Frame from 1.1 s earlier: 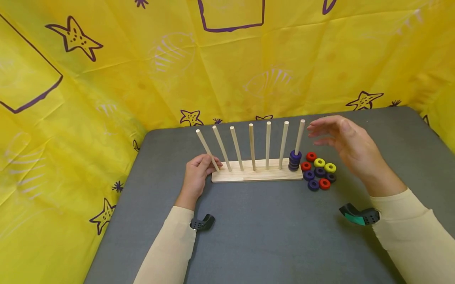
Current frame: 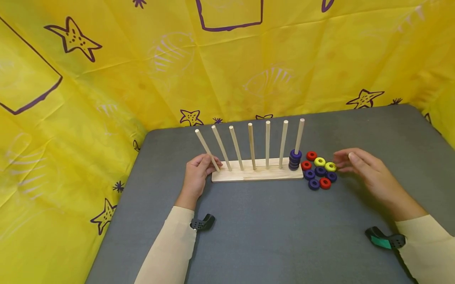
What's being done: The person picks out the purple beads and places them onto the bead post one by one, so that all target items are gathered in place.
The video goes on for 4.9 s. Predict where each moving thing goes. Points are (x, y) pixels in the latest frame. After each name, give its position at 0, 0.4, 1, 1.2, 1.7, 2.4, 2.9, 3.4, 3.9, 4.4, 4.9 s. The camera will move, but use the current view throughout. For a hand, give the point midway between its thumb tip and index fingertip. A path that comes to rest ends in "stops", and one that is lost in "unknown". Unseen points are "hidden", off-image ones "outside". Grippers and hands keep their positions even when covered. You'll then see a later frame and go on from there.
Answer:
purple bead: (332, 176) (332, 176) (332, 176) (333, 177) (334, 176) (337, 172) (335, 169) (330, 169) (326, 163) (314, 159) (312, 144)
right hand: (342, 156) (341, 163) (331, 177) (331, 179) (332, 178) (334, 174) (332, 172) (326, 173) (322, 169) (310, 164) (309, 150)

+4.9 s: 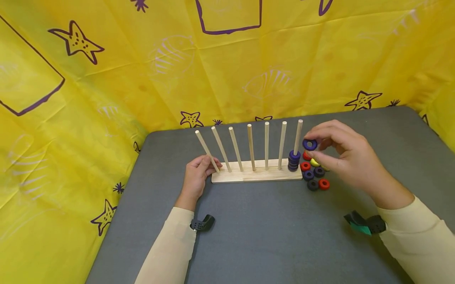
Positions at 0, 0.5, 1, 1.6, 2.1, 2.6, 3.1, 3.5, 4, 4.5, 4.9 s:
purple bead: (310, 144) (307, 132) (303, 121) (301, 122) (295, 150) stops
right hand: (307, 150) (306, 137) (301, 127) (299, 126) (300, 127) (304, 125) (320, 117) (327, 124) (328, 139) (327, 155) (323, 161)

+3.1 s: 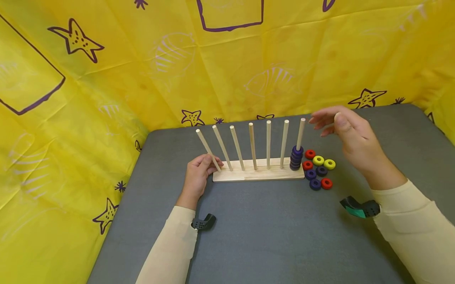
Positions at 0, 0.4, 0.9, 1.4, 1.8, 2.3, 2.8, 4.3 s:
right hand: (323, 116) (330, 123) (331, 138) (329, 154) (326, 160) (320, 171) (318, 174) (317, 173)

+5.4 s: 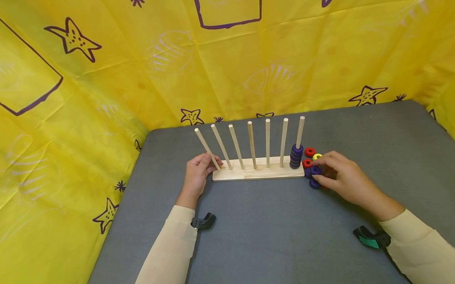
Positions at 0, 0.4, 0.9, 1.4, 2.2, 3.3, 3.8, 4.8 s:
purple bead: (316, 170) (318, 167) (319, 165) (323, 161) (325, 151) (315, 130) (309, 121) (302, 120)
right hand: (312, 174) (314, 171) (315, 170) (317, 164) (322, 155) (311, 131) (305, 123) (297, 123)

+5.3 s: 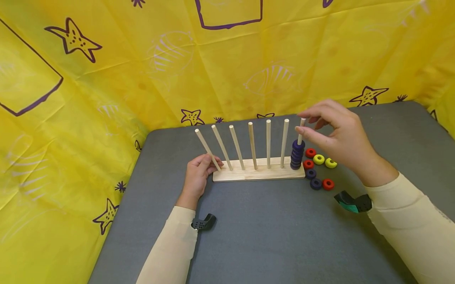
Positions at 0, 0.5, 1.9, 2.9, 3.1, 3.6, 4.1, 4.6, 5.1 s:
right hand: (299, 126) (305, 128) (313, 166) (316, 183) (316, 182) (313, 189) (313, 192) (313, 191) (314, 185)

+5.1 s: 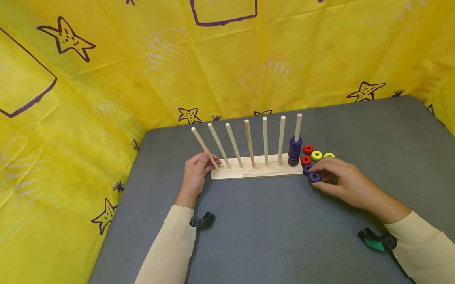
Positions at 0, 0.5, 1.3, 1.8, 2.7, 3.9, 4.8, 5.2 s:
purple bead: (314, 176) (316, 170) (321, 150) (315, 134) (301, 115) (297, 136) stops
right hand: (311, 182) (313, 174) (318, 154) (313, 136) (301, 117) (299, 123) (309, 128) (323, 128)

